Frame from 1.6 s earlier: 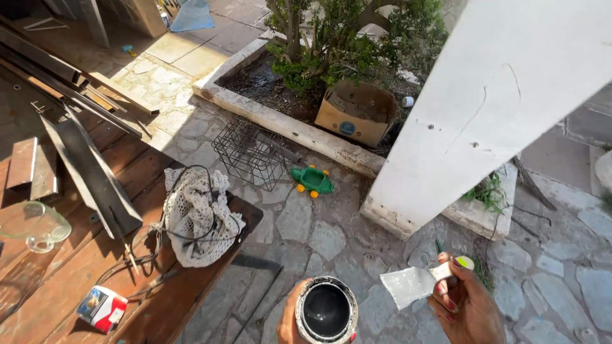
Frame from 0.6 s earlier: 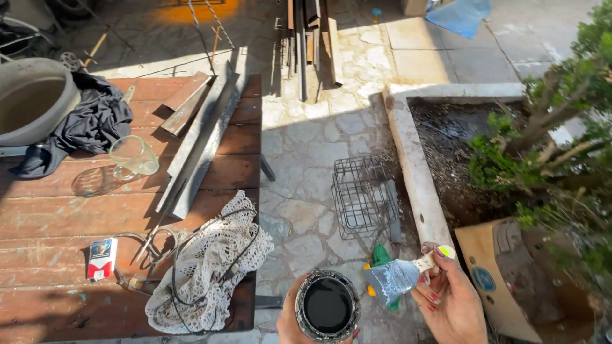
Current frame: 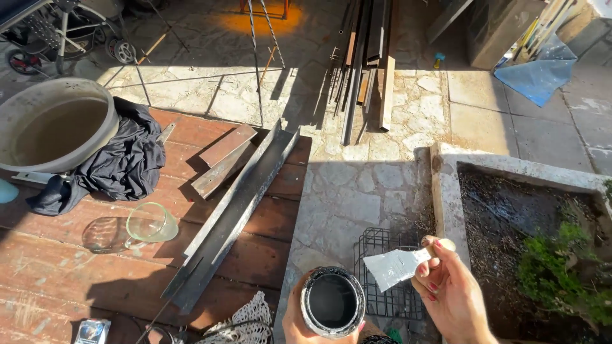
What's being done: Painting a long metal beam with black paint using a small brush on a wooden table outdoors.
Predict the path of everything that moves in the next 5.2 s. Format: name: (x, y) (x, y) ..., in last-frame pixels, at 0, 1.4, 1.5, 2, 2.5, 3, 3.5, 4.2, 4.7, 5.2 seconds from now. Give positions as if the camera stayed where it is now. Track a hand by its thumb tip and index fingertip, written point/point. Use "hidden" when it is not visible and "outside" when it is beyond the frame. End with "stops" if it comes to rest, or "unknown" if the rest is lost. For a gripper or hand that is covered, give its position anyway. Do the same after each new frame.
small can of black paint: (333, 302) (304, 49) (303, 42) (282, 14) outside outside outside outside outside outside
paintbrush with wooden handle and neon sticker: (409, 262) (343, 37) (343, 20) (307, 12) outside outside outside outside outside outside
left hand: (357, 297)/(315, 271) (319, 44)/(284, 43) (320, 37)/(284, 40) (294, 5)/(265, 16) outside outside outside outside outside outside
right hand: (438, 242)/(424, 238) (354, 19)/(345, 25) (350, 5)/(344, 9) outside/(307, 3) outside outside outside outside outside outside

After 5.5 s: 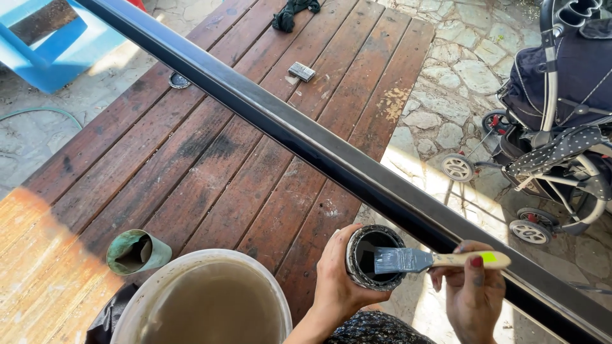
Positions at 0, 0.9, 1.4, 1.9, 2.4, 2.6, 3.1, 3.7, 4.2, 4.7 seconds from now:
small can of black paint: (376, 257) (311, 244) (307, 248) (300, 244) (302, 245) (300, 244) (302, 246) (306, 245) (310, 244) (319, 248)
paintbrush with wooden handle and neon sticker: (437, 260) (359, 183) (307, 151) (303, 144) (314, 152) (305, 146) (320, 158) (316, 156) (339, 168) (345, 175)
left hand: (390, 286)/(362, 226) (330, 259)/(294, 221) (292, 243)/(295, 227) (291, 239)/(288, 223) (297, 239)/(290, 224) (292, 236)/(289, 222) (303, 240)/(290, 224) (299, 238)/(295, 222) (307, 237)/(299, 222) (321, 244)/(308, 226)
right hand: (473, 257)/(458, 254) (372, 189)/(370, 183) (316, 157)/(310, 154) (309, 145)/(303, 148) (320, 156)/(311, 158) (316, 152)/(307, 150) (332, 163)/(323, 163) (326, 162)/(317, 160) (349, 176)/(342, 175) (355, 176)/(346, 180)

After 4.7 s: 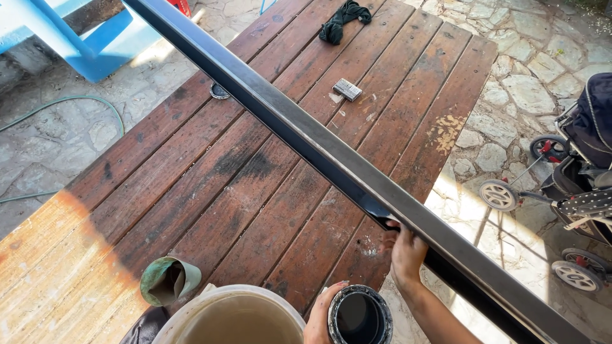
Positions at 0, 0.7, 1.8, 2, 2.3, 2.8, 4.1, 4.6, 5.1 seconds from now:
small can of black paint: (360, 316) (360, 321) (364, 324) (364, 323) (367, 324) (365, 328) hidden hidden outside
paintbrush with wooden handle and neon sticker: (387, 217) (394, 224) (374, 204) (387, 218) (380, 212) (398, 228) (397, 228) (448, 271) (520, 334)
left hand: (364, 315)/(347, 283) (367, 319)/(350, 285) (366, 324)/(353, 288) (368, 326)/(353, 287) (365, 318)/(357, 289) (374, 329)/(356, 291) unknown
right hand: (399, 220)/(388, 223) (416, 231)/(407, 224) (388, 211)/(373, 210) (395, 222)/(383, 225) (392, 224)/(382, 220) (415, 236)/(396, 243) (418, 233)/(395, 235) (465, 287)/(452, 286) (573, 338)/(540, 332)

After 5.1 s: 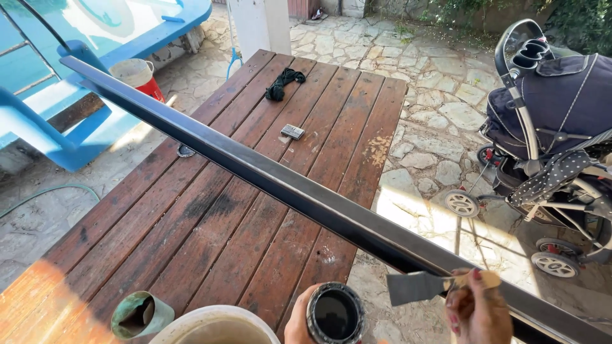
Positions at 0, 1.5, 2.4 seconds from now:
small can of black paint: (335, 314) (434, 318) (378, 302)
paintbrush with wooden handle and neon sticker: (443, 284) (455, 291) (397, 279)
left hand: (363, 324)/(325, 284) (457, 318)/(417, 290) (401, 326)/(358, 275)
right hand: (477, 273)/(456, 277) (450, 282)/(438, 290) (405, 271)/(395, 273)

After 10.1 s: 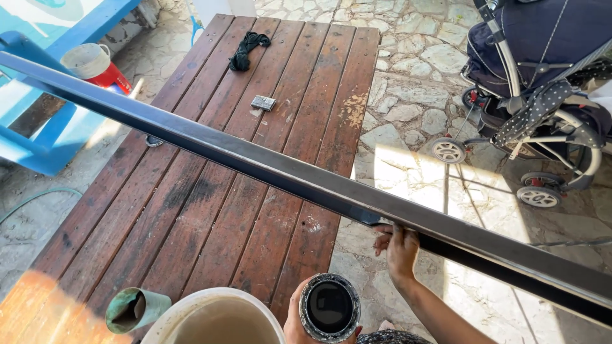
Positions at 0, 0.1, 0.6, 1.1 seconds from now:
small can of black paint: (330, 306) (335, 305) (379, 311) (437, 336)
paintbrush with wooden handle and neon sticker: (378, 221) (391, 227) (458, 264) (474, 318)
left hand: (366, 317)/(317, 281) (367, 318)/(320, 277) (406, 329)/(349, 286) outside/(403, 311)
right hand: (397, 223)/(387, 226) (409, 228)/(399, 230) (485, 255)/(469, 260) (491, 309)/(478, 316)

